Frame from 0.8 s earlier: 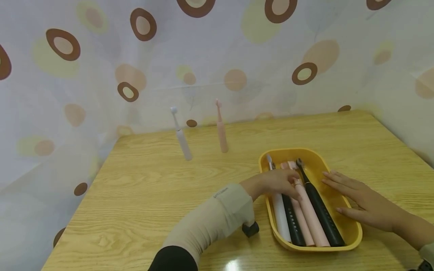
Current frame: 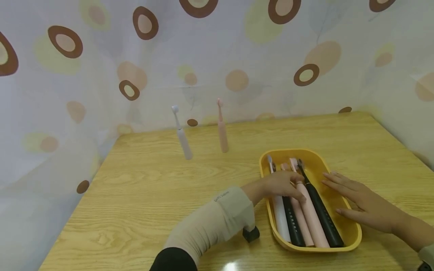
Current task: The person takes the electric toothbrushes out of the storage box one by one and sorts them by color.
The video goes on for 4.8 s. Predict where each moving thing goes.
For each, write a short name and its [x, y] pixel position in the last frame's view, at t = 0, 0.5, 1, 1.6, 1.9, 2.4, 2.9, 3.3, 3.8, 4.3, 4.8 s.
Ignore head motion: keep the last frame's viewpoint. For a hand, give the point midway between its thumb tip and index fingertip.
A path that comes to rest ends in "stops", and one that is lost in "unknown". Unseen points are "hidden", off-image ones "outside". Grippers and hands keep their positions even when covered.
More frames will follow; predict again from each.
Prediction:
pink electric toothbrush: [308, 206] [310, 203] [310, 203] [310, 202] [312, 201] [312, 197] [296, 186] [272, 163] [252, 155] [234, 147] [225, 143]
left hand: [308, 186] [308, 179] [306, 180] [305, 179] [310, 185] [310, 182] [292, 166] [271, 153] [253, 145] [237, 138] [229, 136]

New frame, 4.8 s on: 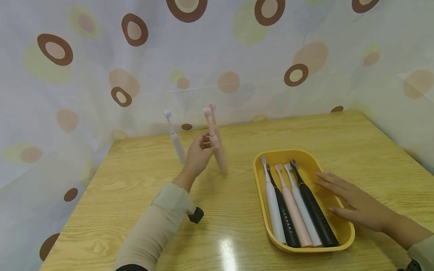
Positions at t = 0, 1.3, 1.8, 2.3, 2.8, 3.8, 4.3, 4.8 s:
pink electric toothbrush: [216, 146] [208, 143] stops
left hand: [221, 139] [213, 136] [214, 136] [214, 136] [214, 137] [212, 146] [224, 149] [255, 158]

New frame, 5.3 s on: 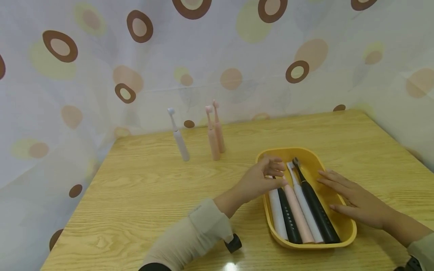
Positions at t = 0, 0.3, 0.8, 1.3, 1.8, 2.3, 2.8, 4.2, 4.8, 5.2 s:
black electric toothbrush: [315, 204] [315, 204] [315, 204] [315, 204] [315, 204] [315, 203] [314, 199] [319, 194] [323, 193] [306, 179]
left hand: [288, 169] [298, 176] [308, 182] [309, 180] [310, 179] [311, 179] [310, 175] [317, 172] [325, 183] [307, 168]

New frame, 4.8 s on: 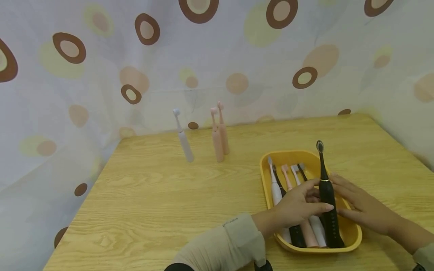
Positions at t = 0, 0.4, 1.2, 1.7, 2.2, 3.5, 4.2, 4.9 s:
black electric toothbrush: [328, 199] [310, 185] [255, 164] [228, 159] [206, 156] [148, 148] stops
left hand: [330, 189] [312, 173] [259, 159] [233, 155] [211, 153] [154, 145] stops

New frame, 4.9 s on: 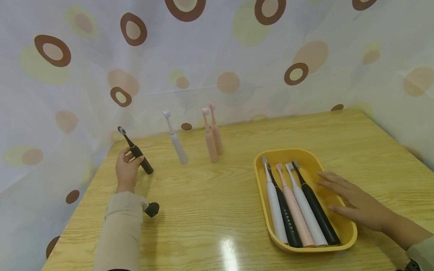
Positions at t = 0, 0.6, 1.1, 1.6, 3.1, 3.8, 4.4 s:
left hand: [146, 150] [147, 152] [148, 154] [145, 155] [203, 153] [259, 168] [273, 167]

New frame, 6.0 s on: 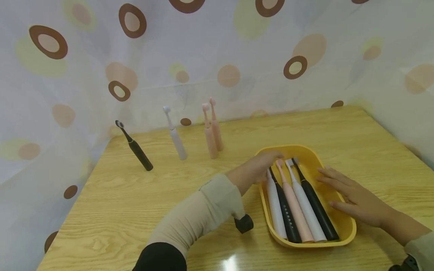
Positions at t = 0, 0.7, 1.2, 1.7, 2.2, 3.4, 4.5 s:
white electric toothbrush: [273, 200] [277, 196] [280, 195] [280, 196] [284, 196] [271, 176] [224, 148]
left hand: [282, 156] [286, 156] [281, 155] [283, 166] [291, 188] [272, 166] [227, 142]

